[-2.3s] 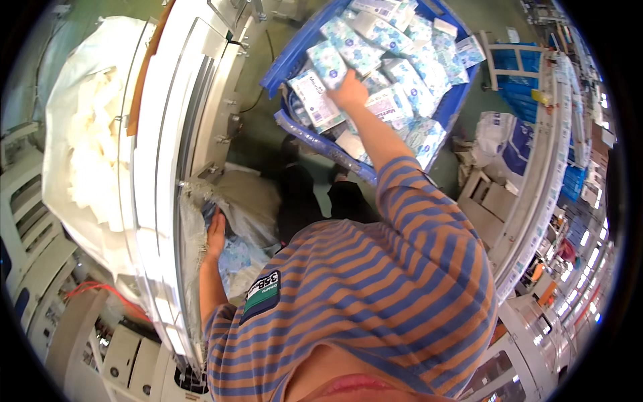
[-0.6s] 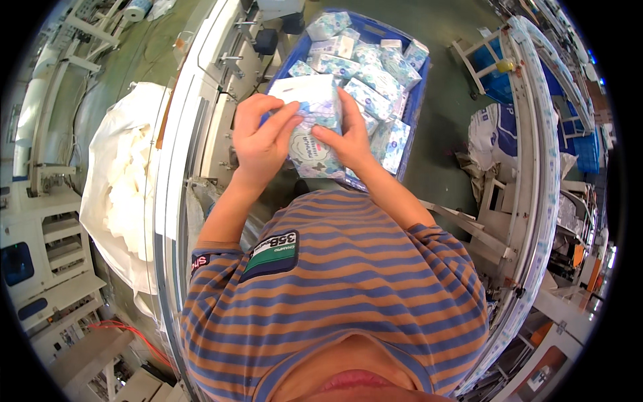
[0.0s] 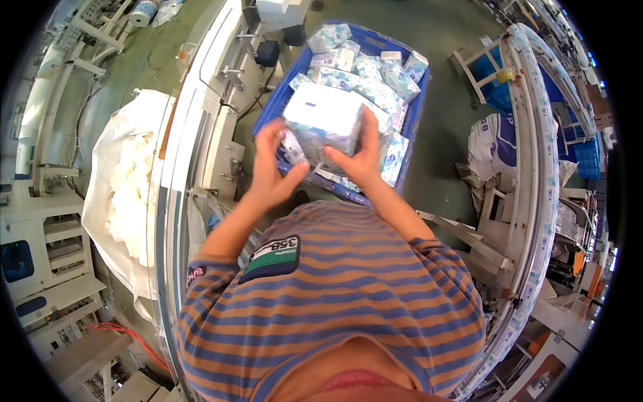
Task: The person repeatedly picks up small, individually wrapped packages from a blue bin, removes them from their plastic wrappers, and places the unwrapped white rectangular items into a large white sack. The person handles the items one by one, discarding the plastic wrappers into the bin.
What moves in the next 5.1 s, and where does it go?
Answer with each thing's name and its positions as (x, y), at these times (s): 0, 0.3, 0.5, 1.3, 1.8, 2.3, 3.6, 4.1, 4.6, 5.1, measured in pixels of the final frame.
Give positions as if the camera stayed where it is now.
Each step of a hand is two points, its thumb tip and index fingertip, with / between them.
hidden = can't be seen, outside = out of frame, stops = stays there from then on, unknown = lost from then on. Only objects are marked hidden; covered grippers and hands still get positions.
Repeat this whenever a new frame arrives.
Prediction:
blue floral tissue pack wrapper: (323, 123) (317, 131) (326, 127) (363, 103) (338, 189) (363, 180) stops
white tissue stack: hidden (313, 147) (317, 176) (260, 107) (274, 127) (158, 179) hidden hidden hidden hidden
blue floral tissue pack wrapper: hidden hidden hidden hidden hidden hidden (324, 139) (313, 145) (327, 113) (333, 120)
left hand: (305, 161)/(286, 125) (281, 119)/(296, 85) (300, 121)/(310, 105) (213, 142)/(215, 103) (245, 130)/(249, 113) (142, 196)/(149, 191) (303, 135)/(313, 122) (299, 125)/(291, 107) (322, 167)/(325, 168) (319, 152)/(321, 118)
right hand: (327, 150)/(357, 106) (328, 141)/(338, 94) (353, 172)/(324, 124) (412, 98)/(398, 92) (314, 148)/(316, 114) (259, 113)/(260, 98) (350, 98)/(322, 119) (317, 139)/(323, 108) (332, 129)/(349, 94) (347, 93)/(327, 98)

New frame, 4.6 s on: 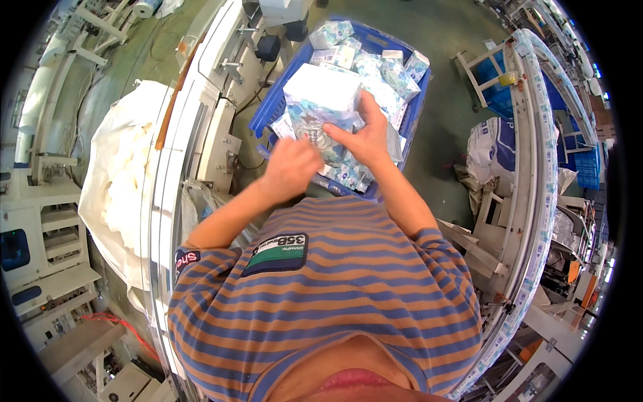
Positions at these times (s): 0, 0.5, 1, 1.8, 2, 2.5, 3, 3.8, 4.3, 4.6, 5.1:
blue floral tissue pack wrapper: (321, 109) (327, 116) (323, 130) (328, 128) (317, 142) (338, 151) (392, 144) (289, 164) (270, 167) (278, 165) (298, 156)
white tissue stack: hidden hidden hidden hidden (302, 156) (304, 147) (273, 148) (213, 148) (203, 145) (218, 138) (110, 143)
left hand: (315, 162)/(318, 164) (312, 148)/(315, 113) (317, 119)/(314, 93) (299, 133)/(292, 97) (282, 120)/(299, 98) (284, 143)/(301, 107) (230, 169)/(233, 138) (178, 173)/(184, 155) (165, 162)/(180, 144) (205, 164)/(227, 157) (100, 177)/(113, 185)
right hand: (326, 124)/(345, 90) (343, 89)/(323, 93) (329, 127)/(343, 98) (316, 147)/(362, 101) (322, 151)/(336, 103) (328, 161)/(324, 118) (399, 105)/(388, 110) (249, 132)/(240, 116) (240, 126)/(235, 114) (257, 117)/(251, 107) (292, 116)/(288, 114)

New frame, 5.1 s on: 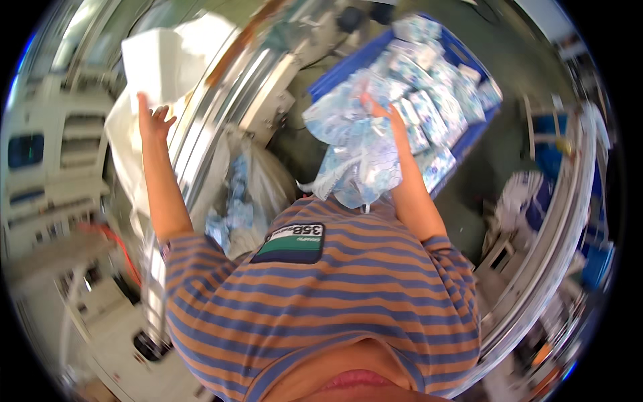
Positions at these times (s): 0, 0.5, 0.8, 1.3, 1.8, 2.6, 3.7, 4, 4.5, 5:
blue floral tissue pack wrapper: (357, 141) (247, 210) (258, 197) (235, 198) hidden hidden hidden hidden hidden hidden
blue floral tissue pack wrapper: (392, 122) (392, 122) (392, 122) (388, 127) (333, 120) (376, 138) (407, 125) (412, 149) (424, 103) (402, 145)
white tissue stack: hidden hidden hidden hidden hidden hidden (386, 173) (394, 112) (319, 68) (343, 96)
left hand: (139, 97)/(151, 108) (245, 214)/(238, 207) (266, 193)/(264, 185) (235, 192)/(239, 190) (316, 118)/(326, 111) (370, 117)/(371, 112) (395, 102)/(399, 100) (392, 151)/(393, 113) (285, 56)/(301, 44) (325, 89)/(319, 61)
right hand: (365, 100)/(360, 95) (231, 180)/(229, 189) (281, 171)/(283, 167) (390, 126)/(412, 110) (345, 190)/(348, 159) (383, 130)/(415, 101) (429, 175)/(404, 121) (442, 117)/(432, 110) (448, 113)/(441, 111) (427, 89)/(439, 100)

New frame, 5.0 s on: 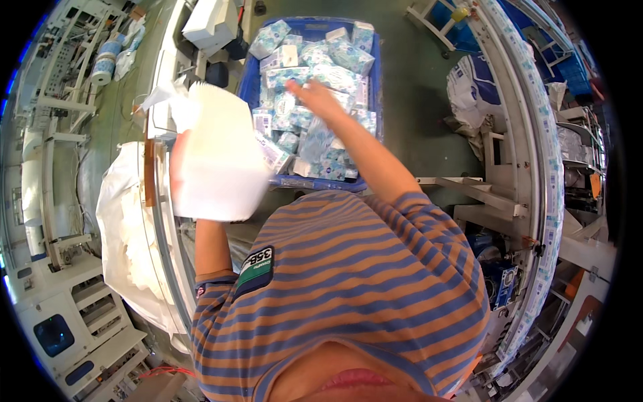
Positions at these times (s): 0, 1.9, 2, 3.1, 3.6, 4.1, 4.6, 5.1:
white tissue stack: (219, 153) (156, 182) (160, 175) hidden hidden hidden hidden hidden
blue floral tissue pack wrapper: hidden hidden hidden (280, 130) (289, 144) (298, 116) (287, 144) (306, 124)
white tissue stack: hidden hidden hidden hidden hidden hidden (272, 159) (254, 120)
left hand: (204, 159)/(183, 145) (146, 202)/(155, 198) (151, 197)/(160, 195) (263, 147)/(227, 127) (263, 134)/(254, 116) (280, 169)/(273, 158) (245, 120)/(251, 102) (257, 135)/(244, 113)
right hand: (286, 86)/(314, 81) (175, 186)/(177, 169) (184, 186)/(184, 171) (307, 145)/(304, 108) (281, 132)/(288, 100) (296, 136)/(317, 92) (294, 152)/(284, 109) (303, 94)/(298, 91)

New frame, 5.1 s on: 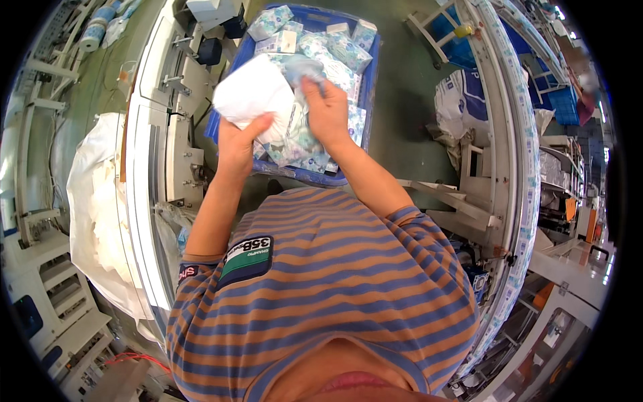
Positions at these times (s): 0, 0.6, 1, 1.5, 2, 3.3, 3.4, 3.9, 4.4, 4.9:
blue floral tissue pack wrapper: (301, 111) (311, 99) (311, 99) (311, 99) hidden hidden hidden hidden hidden hidden
white tissue stack: (254, 97) (170, 108) (61, 195) hidden hidden hidden hidden hidden hidden hidden
blue floral tissue pack wrapper: hidden (335, 71) (335, 71) (330, 75) (258, 99) (267, 124) (270, 109) (258, 79) (315, 86) hidden
white tissue stack: hidden hidden hidden hidden hidden (261, 159) (267, 171) (254, 105) (179, 96) (289, 89)
left hand: (255, 113)/(244, 89) (139, 128)/(151, 102) (55, 210)/(62, 202) (198, 183)/(184, 171) (264, 103)/(227, 84) (232, 90)/(237, 72) (239, 84)/(248, 78) (275, 127)/(231, 99) (136, 121)/(154, 98) (265, 119)/(280, 112)
right hand: (309, 79)/(303, 76) (262, 99)/(260, 93) (298, 113)/(304, 102) (330, 91)/(344, 66) (272, 119)/(281, 76) (278, 142)/(265, 100) (291, 139)/(258, 115) (301, 79)/(290, 82) (328, 60)/(331, 68) (322, 61)/(276, 71)

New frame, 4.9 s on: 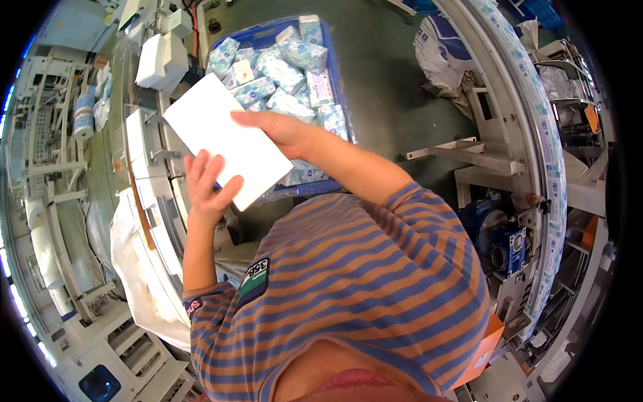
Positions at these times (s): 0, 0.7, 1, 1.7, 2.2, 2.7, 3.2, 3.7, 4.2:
white tissue stack: (227, 141) (262, 123) (269, 124) (268, 120) (232, 139) (243, 175) (252, 191) (237, 182) (236, 199)
thin bunch of white tissue sheets: (151, 60) (149, 51) (151, 56) (126, 65) (107, 98) (213, 181) (233, 175) (222, 184) hidden
left hand: (223, 174)/(225, 167) (159, 62)/(149, 61) (158, 62)/(151, 64) (105, 70)/(103, 75) (86, 112)/(94, 107) (184, 185)/(193, 184) (223, 191)/(225, 192) (205, 183)/(210, 185) (227, 204)/(222, 185)
right hand: (237, 105)/(214, 128) (266, 114)/(266, 106) (272, 116)/(274, 112) (272, 111)/(273, 109) (237, 131)/(229, 135) (236, 152)/(226, 157) (256, 156)/(246, 155) (237, 166)/(244, 154) (237, 184)/(234, 167)

